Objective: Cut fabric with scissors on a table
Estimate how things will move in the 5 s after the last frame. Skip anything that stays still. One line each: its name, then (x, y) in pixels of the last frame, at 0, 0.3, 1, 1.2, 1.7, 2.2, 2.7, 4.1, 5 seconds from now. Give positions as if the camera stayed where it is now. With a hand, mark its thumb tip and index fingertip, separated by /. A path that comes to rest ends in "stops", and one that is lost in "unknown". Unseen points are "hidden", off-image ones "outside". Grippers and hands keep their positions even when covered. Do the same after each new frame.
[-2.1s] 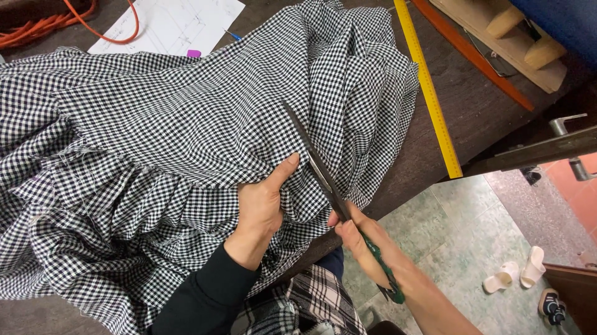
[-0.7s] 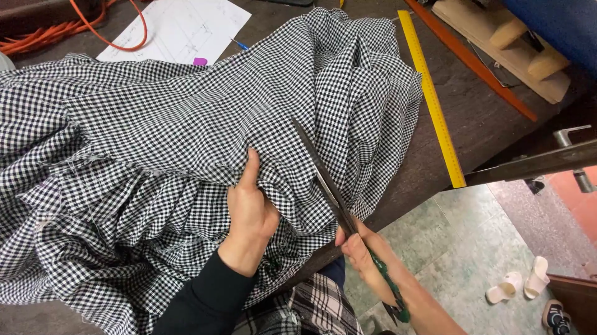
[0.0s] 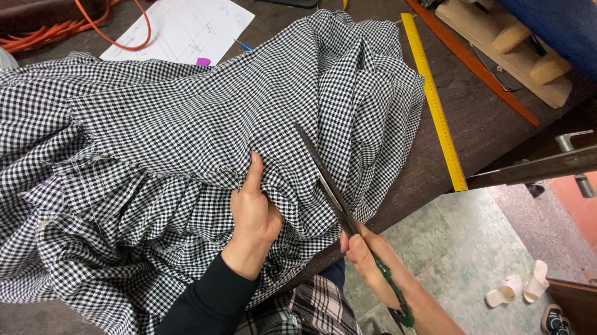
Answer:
black and white checkered fabric: (205, 162) (205, 163) (205, 164) (206, 164) (207, 166) (207, 167) (209, 168) (208, 168) (192, 158)
large green-handled scissors: (345, 219) (346, 220) (343, 202) (338, 194) (342, 194) (343, 196) (345, 194) (337, 184) (339, 187)
left hand: (258, 157)/(259, 149) (257, 158)/(260, 151) (262, 162)/(270, 156) (262, 162)/(268, 156) (265, 164)/(270, 157) (265, 166)/(271, 158) (268, 175)/(273, 166) (278, 193)/(286, 185) (246, 126)/(261, 127)
right hand: (347, 225)/(344, 249) (345, 228)/(345, 250) (351, 211)/(337, 231) (348, 200)/(333, 224) (345, 198)/(337, 224) (342, 199)/(346, 228) (352, 194)/(335, 217) (339, 182)/(339, 214) (341, 188)/(339, 217)

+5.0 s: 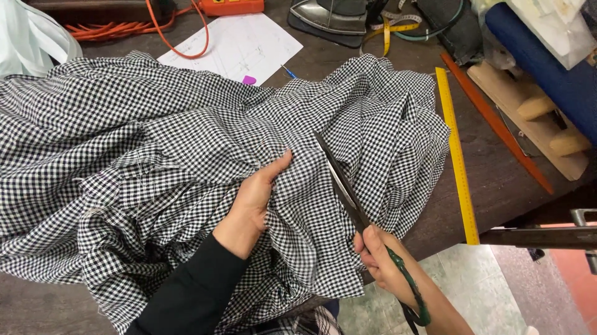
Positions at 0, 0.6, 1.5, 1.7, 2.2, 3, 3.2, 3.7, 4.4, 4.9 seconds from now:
large green-handled scissors: (362, 223) (357, 231) (339, 224) (338, 223) (339, 220) (341, 226) (343, 227) (338, 225) (341, 221) (343, 224)
left hand: (289, 151)/(300, 154) (274, 117)/(288, 115) (269, 141)/(270, 142) (268, 144)/(270, 144) (268, 146)/(267, 145) (267, 148)/(265, 149) (268, 149)/(267, 146) (276, 161)/(276, 154) (284, 173)/(282, 165) (286, 174)/(283, 167)
right hand: (365, 225)/(356, 253) (358, 237)/(353, 263) (350, 239)/(328, 248) (353, 235)/(326, 246) (347, 238)/(328, 243) (345, 239)/(338, 257) (344, 237)/(341, 259) (347, 235)/(326, 246) (344, 230)/(333, 248) (344, 233)/(340, 254)

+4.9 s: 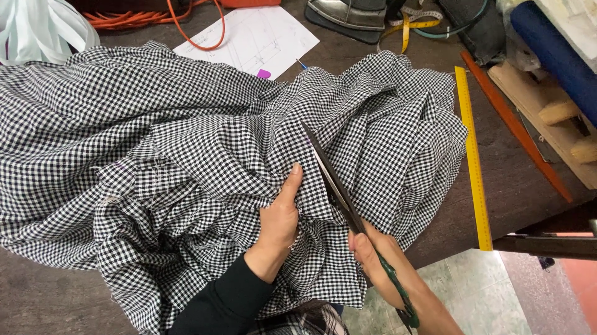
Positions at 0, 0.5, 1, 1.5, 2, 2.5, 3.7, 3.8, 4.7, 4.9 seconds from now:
black and white checkered fabric: (241, 170) (241, 170) (242, 172) (237, 150) (238, 162) (244, 167) (242, 172) stops
large green-handled scissors: (354, 223) (355, 225) (348, 220) (364, 222) (378, 247) (379, 249) (367, 239) (366, 239) (373, 244) (367, 234)
left hand: (300, 171)/(296, 163) (300, 172)/(297, 163) (293, 195)/(298, 180) (254, 164)/(263, 141) (253, 160)/(292, 152) (301, 193)/(294, 177) (306, 211)/(301, 199) (306, 210)/(301, 198) (306, 212)/(304, 201) (306, 213)/(299, 195)
right hand: (356, 233)/(351, 254) (360, 233)/(349, 255) (354, 225)/(337, 243) (371, 234)/(353, 245) (384, 267)/(369, 276) (385, 268)/(372, 277) (373, 260)/(359, 263) (372, 259)/(360, 262) (379, 261)/(364, 270) (377, 249)/(358, 260)

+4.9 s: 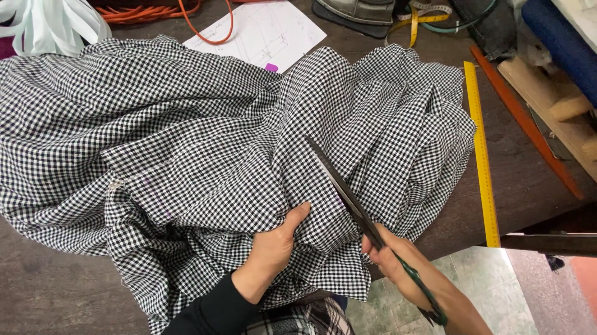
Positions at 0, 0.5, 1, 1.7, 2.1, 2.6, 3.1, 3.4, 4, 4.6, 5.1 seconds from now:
large green-handled scissors: (368, 229) (361, 216) (365, 219) (361, 172) (357, 183) (355, 207) (369, 235) (369, 243) (358, 229) stops
left hand: (308, 207)/(301, 190) (307, 208)/(289, 184) (310, 209)/(302, 192) (327, 227)/(337, 216) (247, 180)/(272, 174) (294, 162)/(308, 159) (277, 157)/(292, 150) (278, 156)/(295, 151) (287, 165)/(302, 157) stops
right hand: (378, 244)/(360, 255) (365, 233)/(356, 243) (365, 230)/(359, 243) (346, 201)/(354, 200) (341, 214)/(347, 213) (346, 235)/(351, 235) (379, 239)/(363, 262) (371, 259)/(359, 263) (359, 245)/(351, 256) (359, 243)/(357, 260) (357, 242)/(355, 259)

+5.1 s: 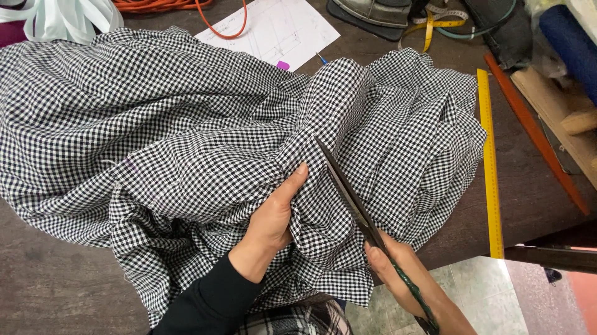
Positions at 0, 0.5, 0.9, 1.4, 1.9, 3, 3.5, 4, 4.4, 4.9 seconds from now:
black and white checkered fabric: (252, 164) (234, 157) (222, 152) (218, 163) (229, 169) (205, 183) (223, 178) (214, 157) (214, 158) (215, 162)
large green-handled scissors: (371, 234) (481, 195) (441, 142) (458, 134) (473, 145) stops
left hand: (303, 167)/(316, 157) (260, 164)/(259, 160) (222, 166)/(216, 168) (195, 202)/(183, 190) (213, 242)/(174, 206) outside (195, 154)/(176, 122) (137, 220)/(151, 210) (117, 232)/(112, 217) (99, 246)/(108, 240)
right hand: (367, 245)/(363, 261) (460, 207)/(452, 211) (432, 151)/(446, 144) (449, 155)/(470, 148) (260, 281)/(275, 183) (284, 155)/(263, 126) (297, 139)/(269, 127) (288, 123)/(267, 114) (288, 125)/(270, 115) (292, 129)/(276, 122)

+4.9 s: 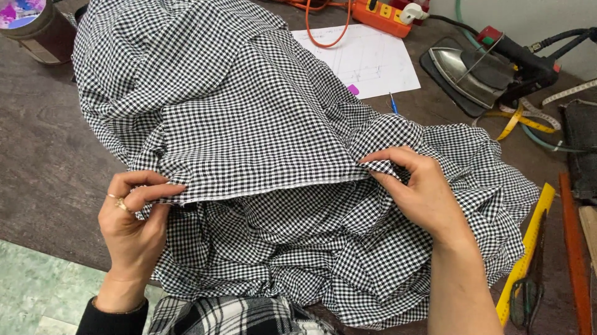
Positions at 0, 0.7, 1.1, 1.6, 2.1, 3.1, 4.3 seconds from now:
left hand: (166, 188)/(177, 188) (159, 200)/(167, 193) (155, 201)/(163, 192) (255, 212)/(261, 206) (343, 172)/(359, 197) (332, 176)/(342, 184) (341, 183)/(349, 187)
right hand: (372, 174)/(361, 160) (376, 178)/(364, 165) (376, 178)/(362, 164) (373, 178)/(362, 163) (377, 182)/(366, 166) (513, 290)/(533, 294) (514, 299)/(541, 305)

